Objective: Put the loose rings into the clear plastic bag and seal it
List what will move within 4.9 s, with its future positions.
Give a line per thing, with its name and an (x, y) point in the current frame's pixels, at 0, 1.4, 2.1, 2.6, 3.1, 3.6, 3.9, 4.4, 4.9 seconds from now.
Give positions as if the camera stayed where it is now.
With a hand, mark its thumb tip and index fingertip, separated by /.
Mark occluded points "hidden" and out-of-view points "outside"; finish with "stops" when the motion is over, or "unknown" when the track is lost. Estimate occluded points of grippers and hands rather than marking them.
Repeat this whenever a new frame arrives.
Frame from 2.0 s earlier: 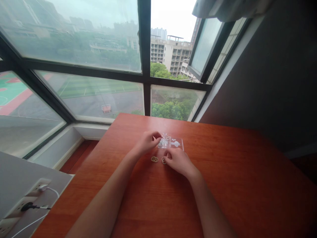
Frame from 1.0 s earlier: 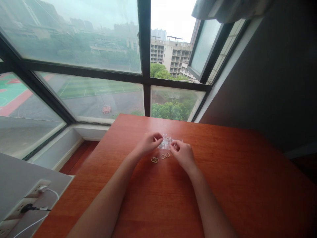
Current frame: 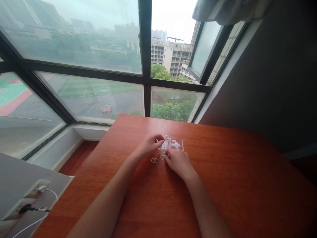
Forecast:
small pale ring: (166, 156) (169, 158) (169, 158) (168, 158) (172, 145) (171, 143) hidden hidden hidden
left hand: (164, 141)/(165, 143) (161, 140)/(162, 141) (158, 139)/(159, 139) (158, 139)/(160, 139) (166, 141)/(166, 142) (168, 144)/(168, 145) (166, 143)/(167, 144) (164, 142)/(165, 142) (164, 142)/(165, 142)
right hand: (167, 155)/(167, 156) (173, 144)/(172, 146) (172, 151)/(170, 152) (170, 156)/(171, 157) (174, 145)/(173, 145) (174, 144)/(174, 144) (174, 145)/(173, 145) (166, 157)/(166, 157) (170, 154)/(169, 154)

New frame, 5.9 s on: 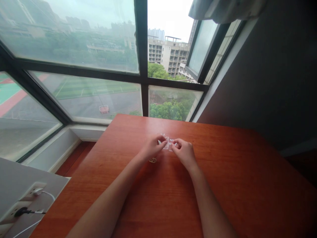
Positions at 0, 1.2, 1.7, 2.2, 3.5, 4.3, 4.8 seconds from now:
small gold ring: (155, 161) (155, 161) (155, 160) (169, 156) (173, 146) hidden hidden
small gold ring: (153, 160) (153, 160) (154, 160) (168, 156) (168, 156) (168, 156) (171, 142)
small gold ring: (151, 160) (151, 160) (153, 160) (167, 157) stops
left hand: (166, 142)/(166, 144) (162, 141)/(163, 141) (158, 137)/(159, 138) (160, 139)/(161, 139) (162, 141)/(163, 141) (160, 139)/(161, 140) (168, 143)/(168, 144)
right hand: (173, 145)/(172, 146) (174, 145)/(173, 145) (156, 159)/(157, 160) (170, 154)/(170, 156) (174, 147)/(173, 148) (171, 155)/(170, 156) (174, 144)/(173, 144)

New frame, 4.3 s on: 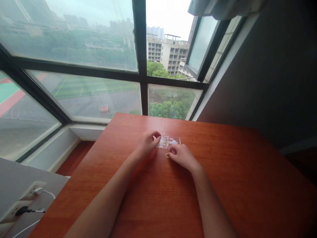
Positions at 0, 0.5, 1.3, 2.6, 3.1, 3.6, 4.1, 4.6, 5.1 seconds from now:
small gold ring: (168, 155) (171, 141) (170, 142) hidden hidden hidden hidden hidden hidden
small gold ring: (167, 156) (167, 156) (167, 156) (170, 143) (169, 141) (169, 141) hidden hidden hidden
left hand: (160, 138)/(161, 138) (168, 142)/(168, 143) (164, 142)/(164, 142) (163, 139)/(164, 140) (168, 143)/(168, 144) (168, 143)/(167, 144) (163, 142)/(163, 142) (159, 136)/(159, 134) (161, 149)/(159, 134)
right hand: (170, 154)/(170, 155) (173, 143)/(173, 143) (173, 144)/(172, 145) (172, 145)/(171, 145) (171, 143)/(171, 143) (171, 143)/(171, 143) (176, 141)/(175, 141) (180, 141)/(179, 142) (183, 143)/(180, 141)

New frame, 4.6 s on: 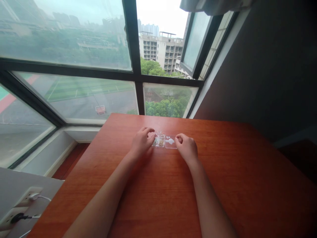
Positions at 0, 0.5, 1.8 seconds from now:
left hand: (155, 135)/(155, 134) (158, 148)/(155, 133) (160, 148)/(157, 136)
right hand: (176, 139)/(175, 140) (179, 141)/(177, 140) (163, 145)/(162, 137)

